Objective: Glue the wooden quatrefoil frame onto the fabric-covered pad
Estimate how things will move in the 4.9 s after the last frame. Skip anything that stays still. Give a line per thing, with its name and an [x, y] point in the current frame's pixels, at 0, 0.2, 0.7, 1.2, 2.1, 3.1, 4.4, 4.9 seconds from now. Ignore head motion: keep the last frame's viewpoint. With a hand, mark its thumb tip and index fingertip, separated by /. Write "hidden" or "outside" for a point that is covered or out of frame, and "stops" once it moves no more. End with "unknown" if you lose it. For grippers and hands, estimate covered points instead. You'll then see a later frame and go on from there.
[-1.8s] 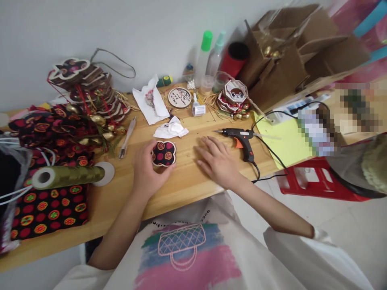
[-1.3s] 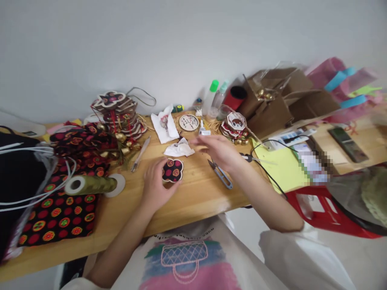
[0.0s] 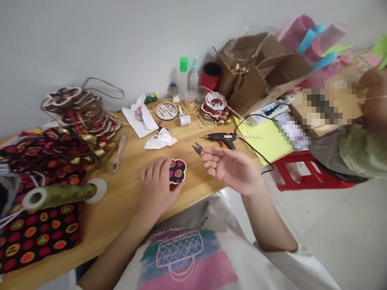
black hot glue gun: [225, 139] [225, 139] [226, 139] [226, 140] [208, 157] [203, 159] stops
right hand: [221, 151]/[206, 152] [223, 152]/[208, 154] [228, 151]/[233, 150] [219, 150]/[229, 146] [200, 171]/[214, 166] [198, 170]/[208, 165] stops

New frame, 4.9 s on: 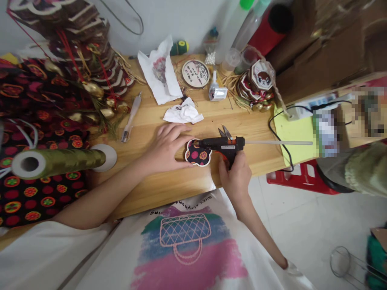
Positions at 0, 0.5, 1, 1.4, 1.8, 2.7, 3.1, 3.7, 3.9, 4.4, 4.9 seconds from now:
right hand: [222, 158]/[227, 155] [220, 158]/[228, 154] [215, 156]/[228, 151] [224, 153]/[227, 151] [226, 152]/[227, 149] stops

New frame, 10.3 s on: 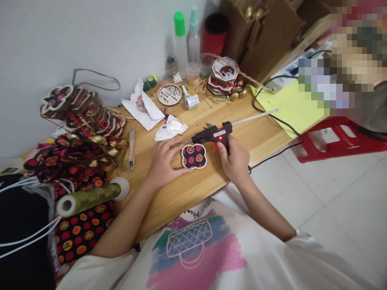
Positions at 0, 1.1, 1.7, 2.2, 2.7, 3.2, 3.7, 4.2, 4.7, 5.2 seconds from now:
black hot glue gun: [218, 134] [220, 135] [224, 137] [226, 136] [224, 136] [225, 136] [227, 141] [223, 143] stops
right hand: [218, 144]/[220, 139] [219, 143]/[221, 139] [221, 143]/[224, 146] [221, 144]/[226, 146] [220, 145]/[225, 143] [222, 144]/[226, 143] [212, 154]/[226, 148] [217, 154]/[223, 145] stops

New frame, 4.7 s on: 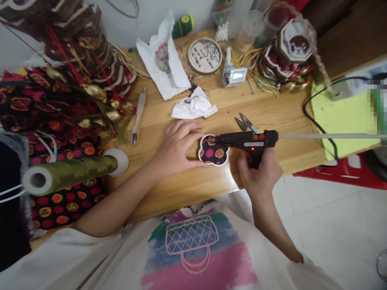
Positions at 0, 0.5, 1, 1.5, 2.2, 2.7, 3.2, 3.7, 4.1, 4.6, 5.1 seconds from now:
black hot glue gun: [252, 143] [251, 144] [254, 143] [253, 144] [255, 143] [253, 144] [252, 144] [256, 145] [256, 143] [264, 142] [265, 137]
right hand: [241, 155]/[250, 148] [242, 155]/[249, 146] [243, 155]/[251, 145] [242, 155]/[251, 145] [242, 154]/[255, 141] [238, 153]/[251, 143] [239, 154]/[253, 142] [241, 154]/[252, 151] [241, 154]/[252, 151] [238, 152]/[256, 155] [238, 150]/[258, 156]

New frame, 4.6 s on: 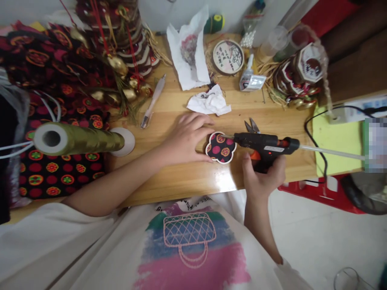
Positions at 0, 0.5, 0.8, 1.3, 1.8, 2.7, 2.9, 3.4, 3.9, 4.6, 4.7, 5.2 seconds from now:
black hot glue gun: [269, 147] [271, 144] [271, 145] [274, 147] [280, 152] [280, 152] [277, 150] stops
right hand: [243, 153]/[259, 159] [243, 151]/[261, 160] [243, 152]/[260, 158] [246, 154]/[263, 163] [252, 157]/[269, 164] [254, 156]/[269, 164] [258, 155]/[267, 160] [258, 155]/[266, 160] [259, 156]/[266, 158] [260, 156]/[267, 158] [260, 156]/[267, 160] [259, 157]/[270, 158]

